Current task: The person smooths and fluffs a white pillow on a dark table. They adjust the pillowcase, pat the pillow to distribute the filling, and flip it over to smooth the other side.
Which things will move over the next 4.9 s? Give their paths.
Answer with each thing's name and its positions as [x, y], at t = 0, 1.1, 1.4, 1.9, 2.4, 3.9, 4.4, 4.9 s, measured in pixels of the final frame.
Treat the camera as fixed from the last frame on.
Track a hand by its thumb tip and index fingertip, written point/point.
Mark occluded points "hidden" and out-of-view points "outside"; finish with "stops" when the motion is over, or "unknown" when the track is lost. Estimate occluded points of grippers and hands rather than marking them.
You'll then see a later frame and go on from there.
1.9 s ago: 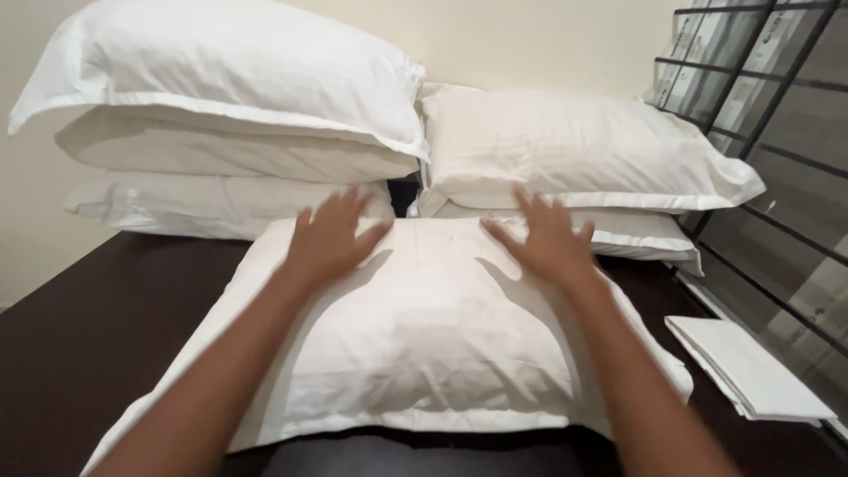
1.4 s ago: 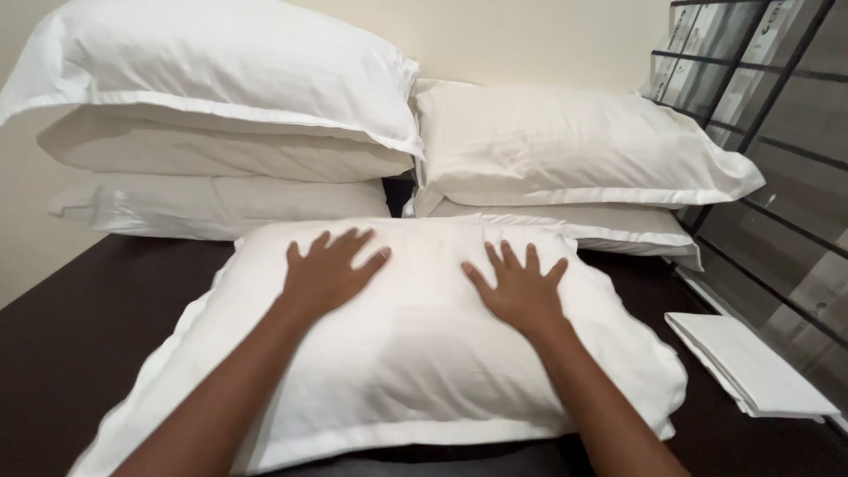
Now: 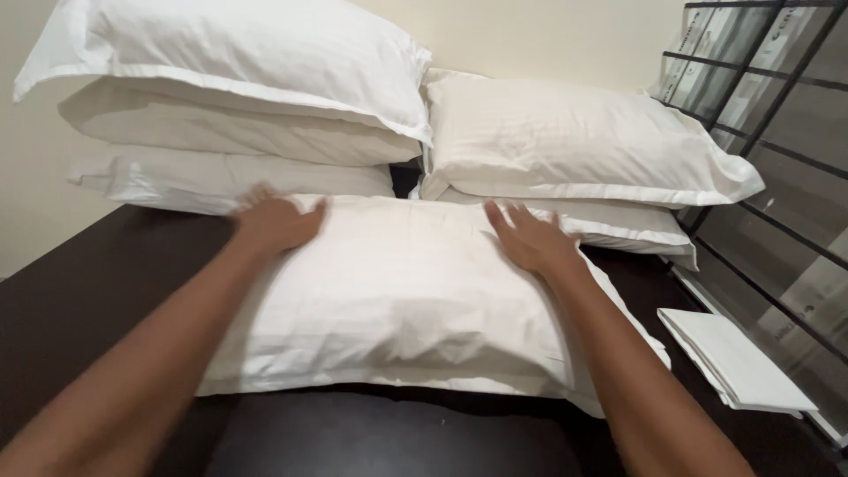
white pillow with flanged pillowcase: [413, 294] [415, 309] [410, 306] [418, 309] [412, 283] [405, 300] [415, 208] [413, 318]
left hand: [324, 204]/[289, 201] [416, 208]/[413, 202] [417, 213]/[412, 217] [327, 185]/[316, 191] [442, 254]/[439, 227] [250, 288]/[258, 232] [214, 180]/[207, 189] [257, 239]/[242, 272]
right hand: [486, 211]/[508, 205] [499, 207]/[505, 210] [457, 220]/[470, 231] [588, 251]/[597, 267] [436, 265]/[445, 233] [604, 269]/[614, 231] [643, 218]/[642, 216] [593, 264]/[600, 285]

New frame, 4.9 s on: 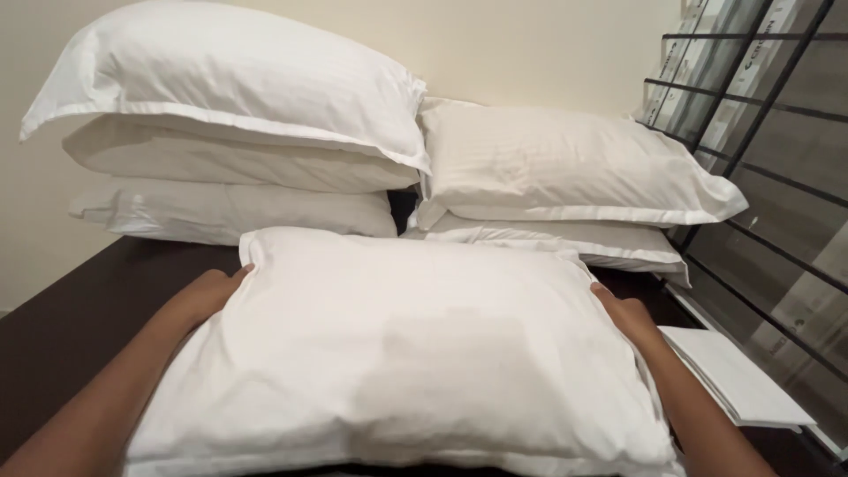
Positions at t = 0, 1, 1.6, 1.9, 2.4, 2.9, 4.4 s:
white pillow with flanged pillowcase: [413, 347] [422, 342] [431, 346] [399, 342] [393, 332] [408, 339] [410, 329]
left hand: [255, 271]/[239, 304] [345, 244]/[326, 247] [329, 256]/[305, 248] [442, 260]/[435, 239] [408, 256]/[415, 250] [318, 225]/[312, 229] [333, 267]/[338, 218]
right hand: [593, 288]/[601, 309] [593, 283]/[599, 297] [616, 307]/[611, 322] [586, 300]/[601, 311] [435, 252]/[444, 251] [544, 220]/[548, 219] [500, 278]/[507, 229]

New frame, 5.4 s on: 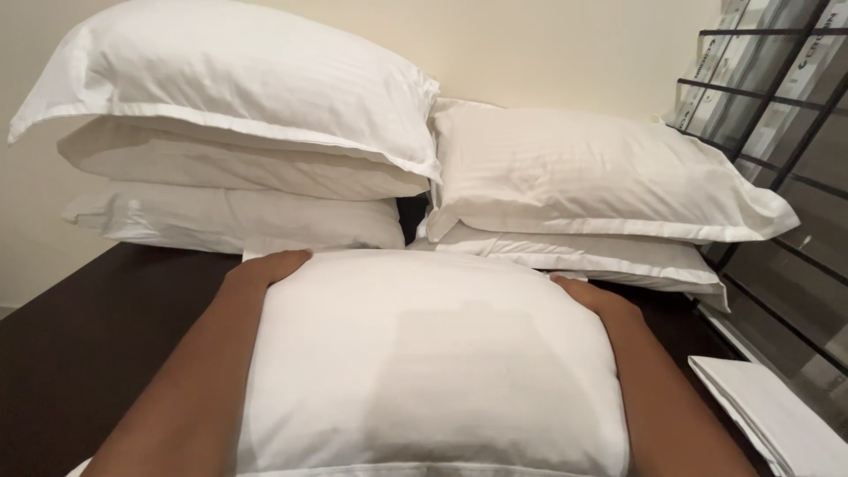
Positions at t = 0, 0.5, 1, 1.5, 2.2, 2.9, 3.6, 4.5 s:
white pillow with flanged pillowcase: [424, 360] [435, 363] [425, 362] [400, 353] [430, 342] [433, 332] [430, 361] [411, 370]
left hand: [309, 253]/[302, 258] [284, 253]/[279, 259] [325, 229]/[314, 239] [616, 342]/[672, 370] [585, 263]/[593, 264] [559, 252]/[556, 257] [556, 307]/[565, 284] [191, 325]/[203, 264]
right hand: [548, 274]/[555, 283] [611, 304]/[637, 315] [634, 304]/[638, 307] [648, 413]/[652, 390] [671, 394]/[671, 376] [656, 432]/[674, 450] [606, 435]/[639, 360] [659, 373]/[657, 311]

